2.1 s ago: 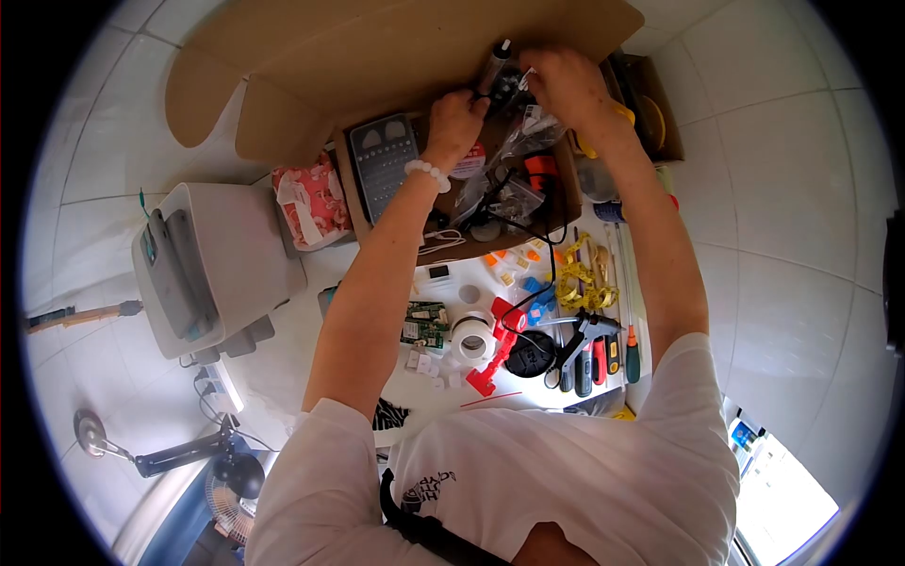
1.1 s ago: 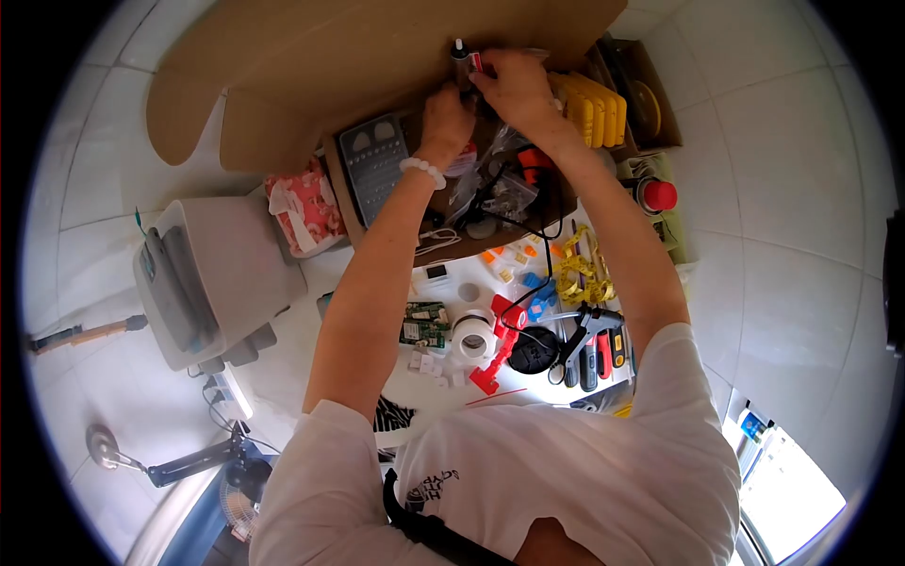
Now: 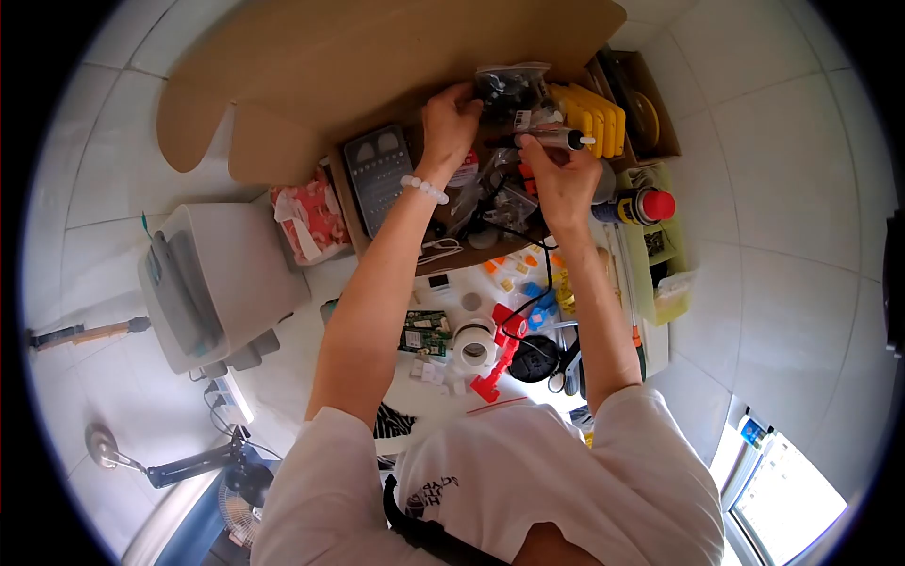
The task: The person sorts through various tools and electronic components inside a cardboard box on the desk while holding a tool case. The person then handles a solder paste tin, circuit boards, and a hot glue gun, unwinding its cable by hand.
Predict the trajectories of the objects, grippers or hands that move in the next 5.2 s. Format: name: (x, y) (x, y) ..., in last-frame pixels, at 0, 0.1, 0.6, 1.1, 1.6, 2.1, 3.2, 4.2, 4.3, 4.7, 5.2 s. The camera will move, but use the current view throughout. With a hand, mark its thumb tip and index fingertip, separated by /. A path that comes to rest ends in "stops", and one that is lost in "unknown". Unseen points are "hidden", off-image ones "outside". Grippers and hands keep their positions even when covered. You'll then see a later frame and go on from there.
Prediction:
glue tube with black cap and red label: (554, 139) (554, 143) (546, 135) (536, 123) (533, 115) (531, 113) (405, 100) (393, 95) stops
zip bag of small black components: (509, 89) (511, 92) (512, 99) (396, 127) (344, 139) stops
left hand: (480, 99)/(474, 87) (491, 97)/(485, 91) (498, 93)/(492, 83) (380, 131)/(376, 124) (322, 134)/(325, 123) (346, 140)/(332, 130) (355, 146)/(322, 133) (407, 133)/(416, 101) (408, 133)/(416, 100) (416, 140)/(417, 105) (415, 139)/(415, 102)
right hand: (524, 139)/(534, 137) (526, 144)/(534, 141) (521, 140)/(529, 131) (516, 133)/(524, 130) (511, 129)/(522, 127) (512, 125)/(521, 122) (400, 120)/(414, 107) (423, 139)/(429, 125) (432, 142)/(437, 129) (542, 109)/(552, 86) (523, 114)/(518, 90)

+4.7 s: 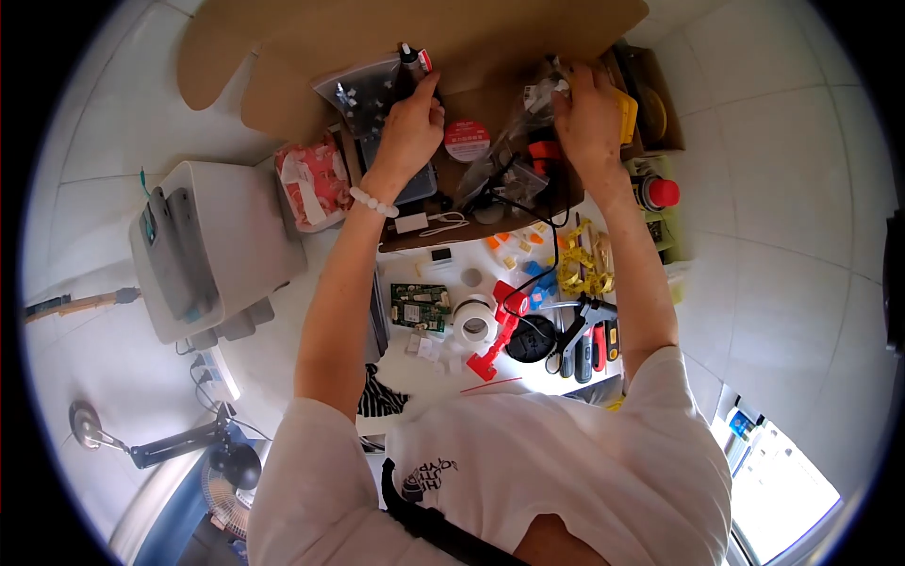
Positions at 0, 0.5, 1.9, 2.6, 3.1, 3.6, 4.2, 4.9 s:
small clear bottle with white cap: (540, 96) (526, 94) (449, 86) stops
black hex key set in orange holder: (543, 150) (543, 150) (543, 150) (542, 145) (530, 117) (517, 88) (504, 73) (482, 81)
left hand: (433, 110)/(437, 77) (432, 110)/(435, 75) (433, 111)/(449, 92) (447, 112)/(462, 84) stops
right hand: (561, 91)/(573, 71) (540, 95)/(538, 72) (461, 86)/(460, 81) (541, 115)/(541, 112) (528, 131)/(533, 124) (520, 106)/(526, 87) (498, 74)/(510, 46) (487, 90)/(489, 73)

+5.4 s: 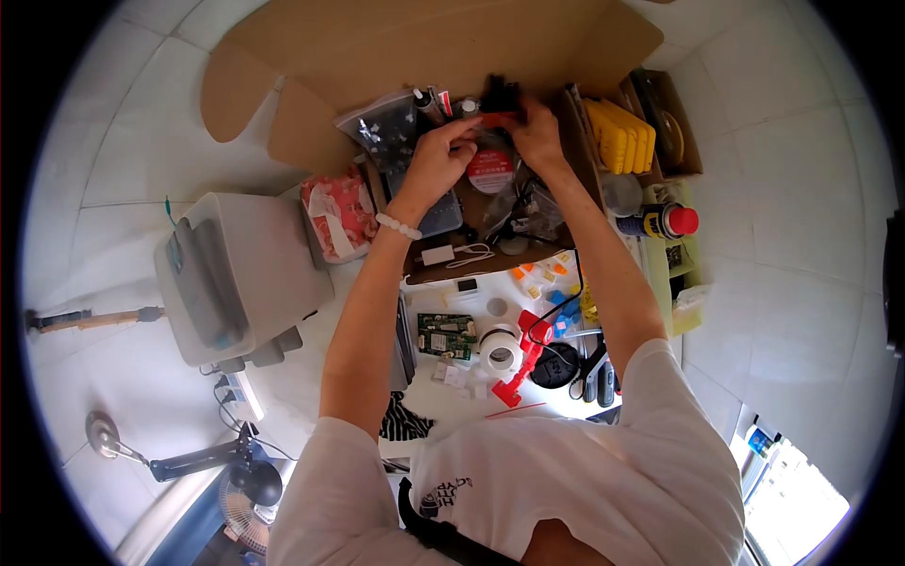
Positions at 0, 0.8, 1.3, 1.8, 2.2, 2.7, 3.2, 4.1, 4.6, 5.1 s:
left hand: (471, 146)/(479, 120) (448, 151)/(451, 134) (444, 158)/(445, 137) (459, 220)/(460, 205) (498, 244)/(492, 221) (477, 238)/(471, 235) (478, 301)/(476, 288) (486, 384)/(500, 372) (506, 429)/(520, 422) (506, 445)/(517, 439)
right hand: (502, 117)/(509, 102) (504, 123)/(510, 111) (529, 134)/(526, 122) (579, 190)/(571, 181) (553, 222)/(554, 203) (559, 231)/(556, 222) (549, 250)/(548, 247) (580, 246)/(580, 227) (539, 282)/(542, 289) (546, 294)/(543, 289)

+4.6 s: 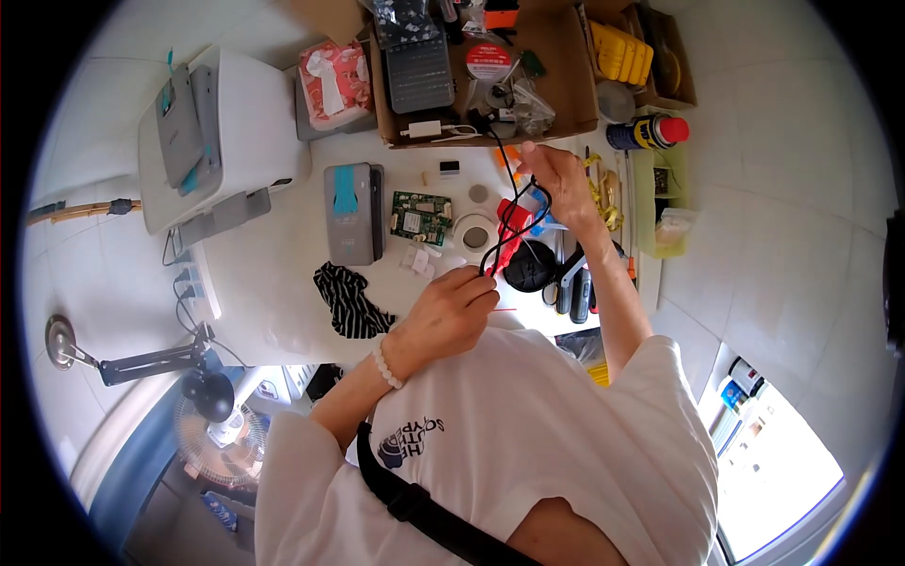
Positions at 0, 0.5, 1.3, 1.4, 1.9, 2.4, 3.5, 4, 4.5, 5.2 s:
black hot glue gun with orange trigger and cable: (577, 255) (577, 255) (577, 255) (577, 255) (577, 255) (598, 253) (590, 315) (371, 329) (274, 387) (395, 415)
left hand: (477, 307)/(494, 296) (474, 332)/(488, 323) (465, 405)/(478, 351) (484, 454)/(499, 366) (443, 358)/(464, 357) (448, 365)/(464, 369) (425, 370)/(444, 354) (411, 389)/(413, 376) (274, 436)/(338, 430) (369, 451)/(427, 449)
right hand: (528, 145)/(529, 162) (532, 165)/(530, 164) (571, 376)/(569, 364) (514, 401)/(514, 388) (539, 338)/(539, 330) (568, 270)/(580, 283) (549, 361)/(576, 359) (412, 385)/(421, 384) (457, 387)/(482, 339) (516, 369)/(500, 360)

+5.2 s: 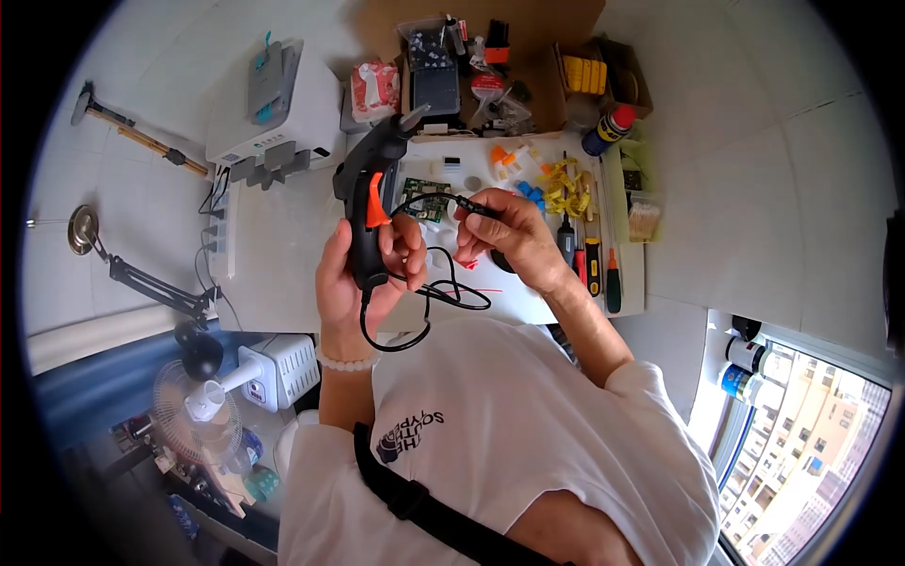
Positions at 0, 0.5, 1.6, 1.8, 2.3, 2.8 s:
black hot glue gun with orange trigger and cable: (368, 175) (309, 194) (247, 196) (269, 200) (276, 203) (254, 219)
left hand: (336, 220)/(382, 248) (296, 217)/(342, 218) (240, 231)/(278, 239) (259, 232)/(298, 241) (274, 227)/(317, 236) (264, 243)/(300, 239)
right hand: (470, 216)/(460, 220) (521, 205)/(504, 209) (556, 255)/(565, 255) (521, 255)/(526, 245) (415, 304)/(399, 284) (421, 252)/(421, 258)

